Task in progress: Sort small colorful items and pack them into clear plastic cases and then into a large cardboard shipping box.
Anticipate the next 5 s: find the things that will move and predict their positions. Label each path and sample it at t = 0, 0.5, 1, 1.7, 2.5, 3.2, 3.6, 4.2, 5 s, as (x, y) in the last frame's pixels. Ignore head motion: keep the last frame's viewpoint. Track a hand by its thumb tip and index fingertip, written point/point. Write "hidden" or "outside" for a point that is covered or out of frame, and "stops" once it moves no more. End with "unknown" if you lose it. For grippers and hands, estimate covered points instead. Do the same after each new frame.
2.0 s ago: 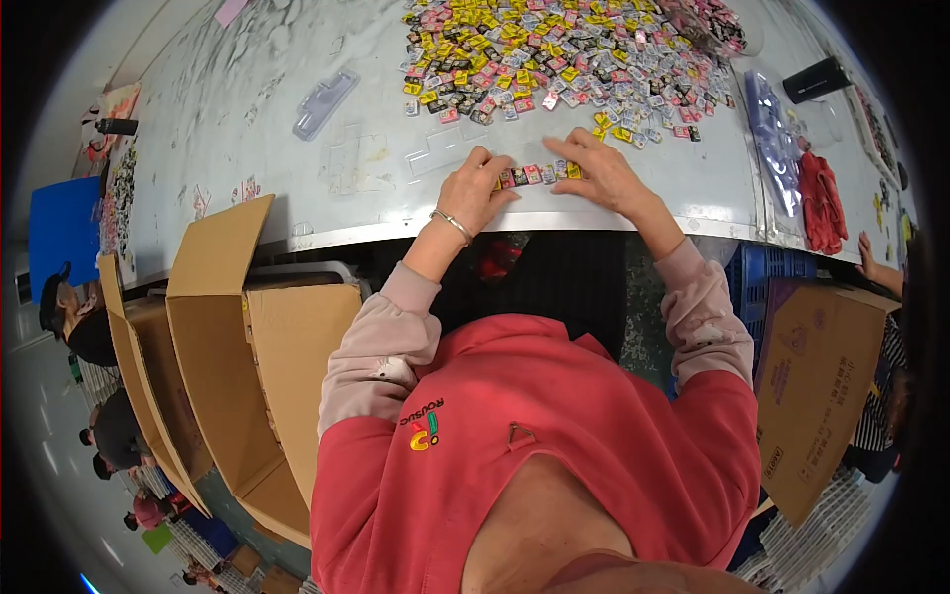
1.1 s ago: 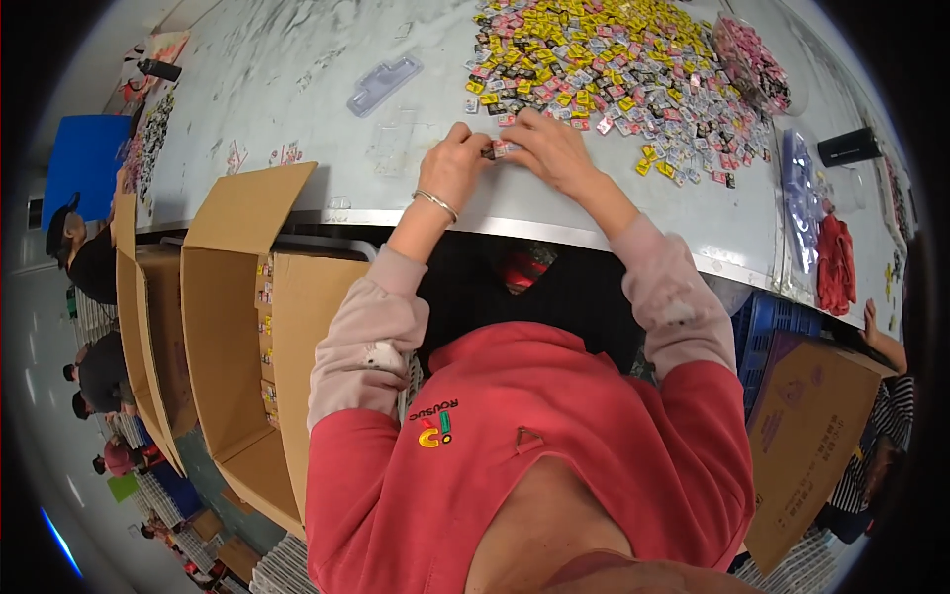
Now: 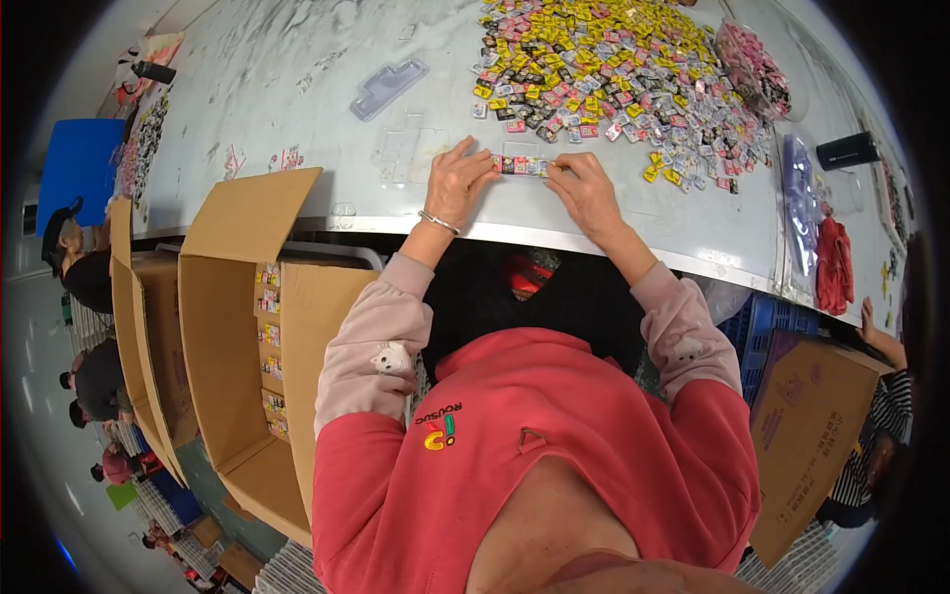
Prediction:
clear plastic case: (517, 160) (515, 159) (544, 177) (565, 184) (565, 184) (565, 184) (563, 192) (543, 196) (283, 432)
row of small colorful packets: (521, 165) (519, 163) (549, 180) (569, 188) (569, 188) (569, 188) (566, 197) (539, 202) (281, 437)
small yellow packet: hidden hidden hidden (566, 105) (550, 172) (552, 173) (554, 178) (403, 307) (282, 422)
left hand: (494, 179)/(491, 161) (486, 186)/(491, 156) (550, 231)/(547, 180) (553, 121)/(562, 112) (542, 161)/(533, 156) (550, 164)/(535, 162) (544, 160)/(534, 158) (503, 172)/(508, 151) (263, 432)/(265, 426)
right hand: (553, 187)/(552, 168) (552, 197)/(543, 169) (588, 165)/(578, 150) (602, 124)/(597, 116) (590, 129)/(586, 125) (571, 150)/(565, 139) (570, 171)/(573, 164) (601, 180)/(601, 160) (419, 132)/(418, 121)

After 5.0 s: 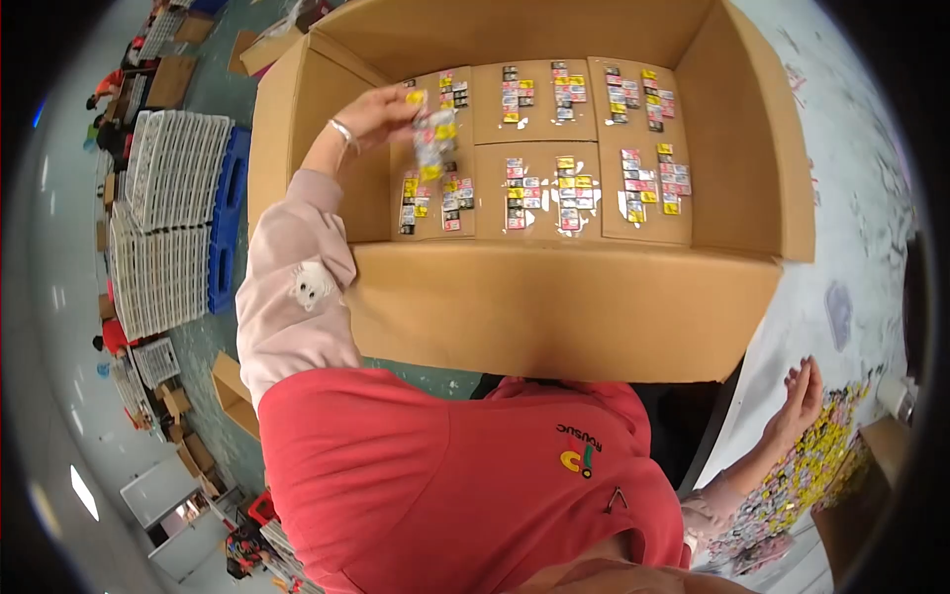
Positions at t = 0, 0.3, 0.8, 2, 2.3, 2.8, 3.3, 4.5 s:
clear plastic case: (433, 138) (426, 146) (399, 92) (611, 90) (600, 82) (600, 82) (610, 82) (590, 89)
row of small colorful packets: (426, 140) (420, 148) (394, 94) (608, 84) (598, 79) (598, 79) hidden (586, 90)
small yellow packet: (445, 131) (437, 145) (408, 76) hidden hidden hidden hidden hidden
left hand: (419, 104)/(425, 100) (415, 120)/(421, 117) (387, 64)/(395, 62) (614, 134)/(619, 113) (635, 134)/(647, 114) (648, 127)/(654, 108) (613, 87)/(614, 62) (575, 71)/(574, 59)
right hand: (807, 367)/(811, 353) (778, 353)/(779, 346) (791, 367)/(787, 360) (776, 352)/(773, 349) (774, 349)/(772, 346) stops

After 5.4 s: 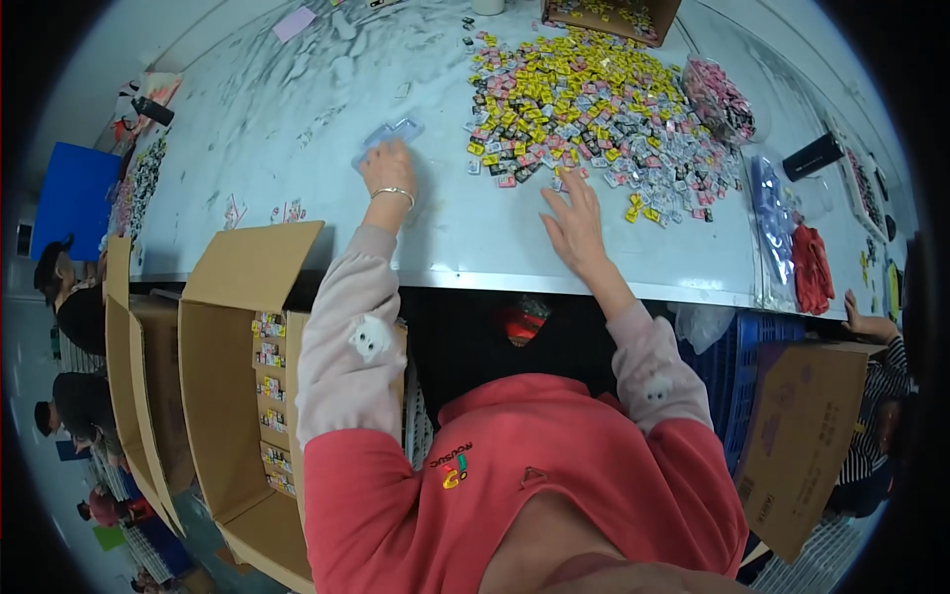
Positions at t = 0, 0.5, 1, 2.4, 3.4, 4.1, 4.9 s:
clear plastic case: hidden hidden (401, 136) (508, 251) (486, 223) stops
left hand: (406, 164)/(403, 155) (407, 148)/(404, 141) (421, 133)/(420, 129) (489, 259)/(490, 241) (261, 317)/(258, 324) (258, 316)/(258, 325) (407, 237)/(403, 207)
right hand: (546, 211)/(546, 187) (562, 214)/(560, 195) (447, 193)/(432, 164) (577, 221)/(573, 212) (579, 217)/(574, 207) (581, 225)/(573, 209) (554, 193)/(549, 172)

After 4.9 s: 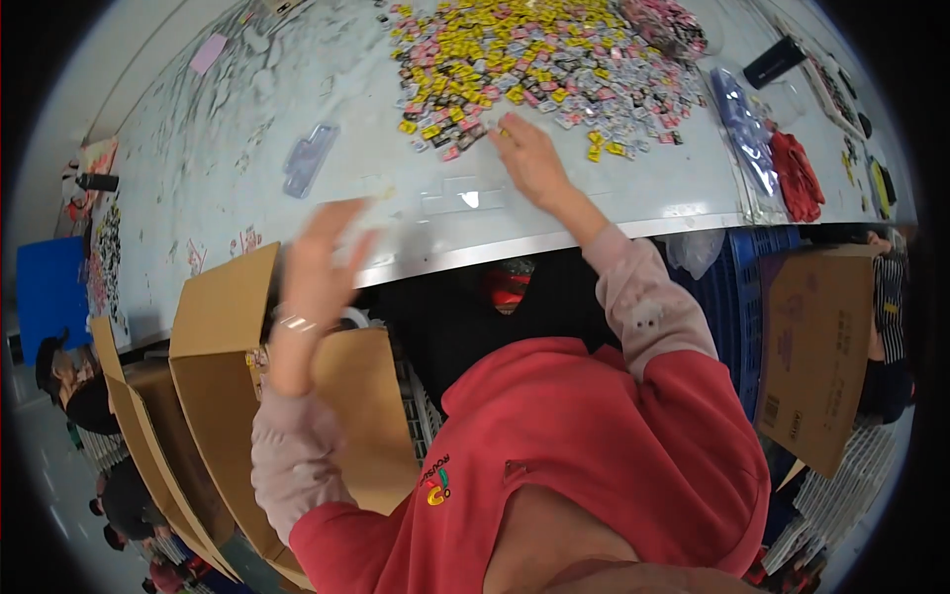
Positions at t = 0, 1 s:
left hand: (360, 239)/(348, 209) (514, 197)/(516, 177)
right hand: (506, 149)/(495, 129) (542, 180)/(536, 171)

